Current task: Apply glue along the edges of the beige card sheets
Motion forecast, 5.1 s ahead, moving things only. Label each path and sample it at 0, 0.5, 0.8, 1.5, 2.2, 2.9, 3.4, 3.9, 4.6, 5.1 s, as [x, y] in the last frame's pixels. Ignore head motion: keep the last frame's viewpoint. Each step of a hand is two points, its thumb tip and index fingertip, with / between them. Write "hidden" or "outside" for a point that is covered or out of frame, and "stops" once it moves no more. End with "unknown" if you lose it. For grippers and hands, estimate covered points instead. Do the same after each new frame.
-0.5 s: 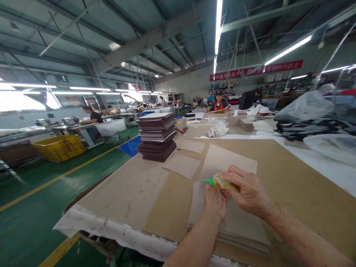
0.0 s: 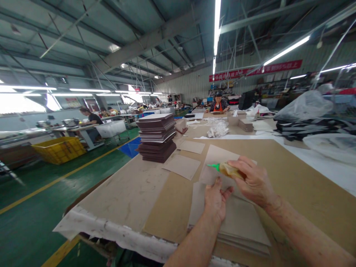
glue bottle with green nozzle: [230, 171] [228, 174] [235, 159] [237, 148] [235, 156] [247, 150] [256, 153] [272, 159] [273, 159] [281, 168]
beige card sheet: [224, 164] [225, 163] [227, 173] [228, 173] [228, 172] stops
right hand: [233, 171]/[226, 168] [229, 175]/[224, 172] [238, 159]/[233, 155] [238, 149]/[233, 146] [237, 158]/[230, 155] [248, 149]/[242, 149] [256, 153]/[251, 152] [272, 158]/[268, 158] [274, 159]/[270, 158] [280, 164]/[277, 164]

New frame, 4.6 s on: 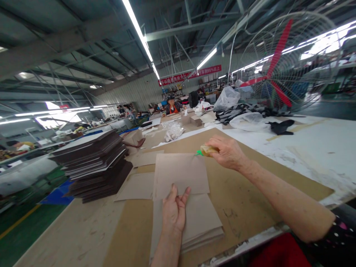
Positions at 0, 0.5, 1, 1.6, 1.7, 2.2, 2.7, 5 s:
glue bottle with green nozzle: [209, 151] [216, 156] [218, 158] [228, 173] [232, 184] [238, 191] [242, 193] hidden
beige card sheet: [181, 174] [181, 175] [180, 175] [182, 174] [183, 175] [185, 176] hidden [85, 245]
right hand: [209, 151]/[207, 151] [214, 153]/[213, 153] [218, 159]/[215, 159] [228, 175]/[223, 174] [233, 179]/[225, 180] [242, 189]/[232, 188] [243, 188]/[235, 185] unknown

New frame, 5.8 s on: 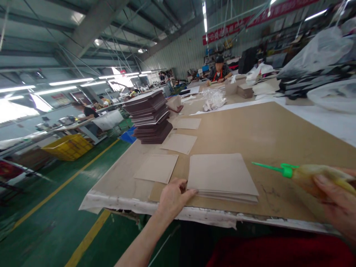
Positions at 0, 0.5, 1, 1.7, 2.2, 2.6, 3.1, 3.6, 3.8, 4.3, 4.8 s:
glue bottle with green nozzle: [317, 180] [251, 153] [244, 160] [258, 150] [239, 159] [215, 138] [243, 143] [258, 141] [261, 139] [272, 167] hidden
left hand: [195, 190]/[190, 190] [192, 186]/[188, 189] [192, 186]/[189, 189] [189, 182]/[183, 177] [265, 175]/[245, 148] [221, 129]/[217, 132] [231, 123]/[242, 131] [225, 121]/[263, 129] [234, 123]/[263, 128] [278, 180]/[262, 154] [197, 184]/[198, 179]
right hand: [310, 176]/[325, 174] [247, 150]/[250, 152] [240, 155]/[242, 156] [263, 142]/[254, 148] [251, 144]/[228, 151] [254, 152]/[238, 162] [249, 156]/[249, 134] [267, 149]/[262, 133] [273, 147]/[266, 133] [285, 172]/[262, 155] unknown

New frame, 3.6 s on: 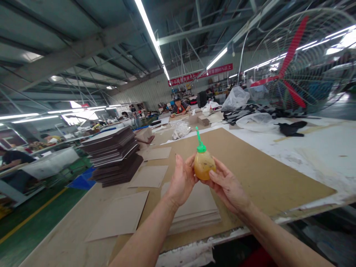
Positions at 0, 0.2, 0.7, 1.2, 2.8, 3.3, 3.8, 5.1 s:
glue bottle with green nozzle: [204, 165] [206, 163] [216, 184] hidden [217, 170] [217, 172] [214, 174] hidden
left hand: [178, 154]/[206, 155] [185, 154]/[206, 154] [218, 194]/[210, 175] [168, 220]/[169, 214] [162, 223]/[160, 217] [165, 222]/[161, 221] [168, 226]/[163, 217] [158, 229]/[153, 233]
right hand: [209, 171]/[207, 158] [212, 168]/[210, 158] [220, 186]/[210, 175] unknown

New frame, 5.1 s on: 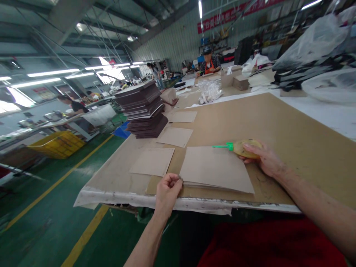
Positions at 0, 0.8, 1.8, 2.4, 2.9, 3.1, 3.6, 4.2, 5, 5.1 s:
glue bottle with green nozzle: hidden [228, 149] [195, 164] [190, 161] [193, 157] [194, 153] [200, 139] [196, 155] [213, 137] [223, 136]
beige card sheet: [214, 168] [219, 169] [220, 172] [221, 173] [220, 172] [220, 170] [218, 167] [220, 170] [215, 167] [214, 166]
left hand: [183, 179]/[179, 181] [229, 194]/[220, 173] [229, 193]/[219, 172] [228, 193]/[220, 173] [227, 192]/[219, 173] [227, 192]/[219, 173] [226, 192]/[219, 173] stops

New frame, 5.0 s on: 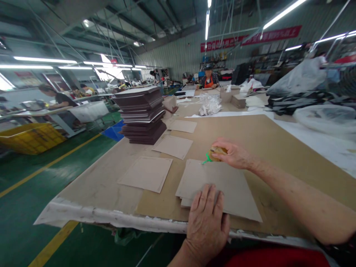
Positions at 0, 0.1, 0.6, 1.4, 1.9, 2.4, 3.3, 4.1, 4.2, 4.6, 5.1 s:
glue bottle with green nozzle: [219, 154] [229, 153] [245, 155] [230, 155] [263, 162] [264, 163] [297, 198] [324, 220] [323, 210] [336, 209] [318, 203]
beige card sheet: [217, 185] [217, 185] [214, 183] [214, 183] [214, 182] [215, 182] [214, 181] [213, 182] [213, 183] [215, 185] [217, 200]
left hand: [228, 215]/[222, 194] [228, 215]/[222, 194] [227, 213]/[222, 194] [225, 213]/[222, 194] [223, 211]/[222, 194] [221, 210]/[221, 193] [222, 211]/[221, 193] [224, 211]/[222, 193] [224, 211]/[222, 196] [226, 215]/[228, 206] [228, 239]/[234, 238]
right hand: [214, 155]/[213, 153] [223, 155]/[223, 153] [237, 156]/[236, 155] [224, 157]/[225, 156] [259, 161]/[256, 160] [255, 162]/[253, 161] [291, 203]/[288, 196] [317, 216]/[316, 206] [316, 207]/[320, 201] [330, 204]/[336, 201] [310, 199]/[314, 193]

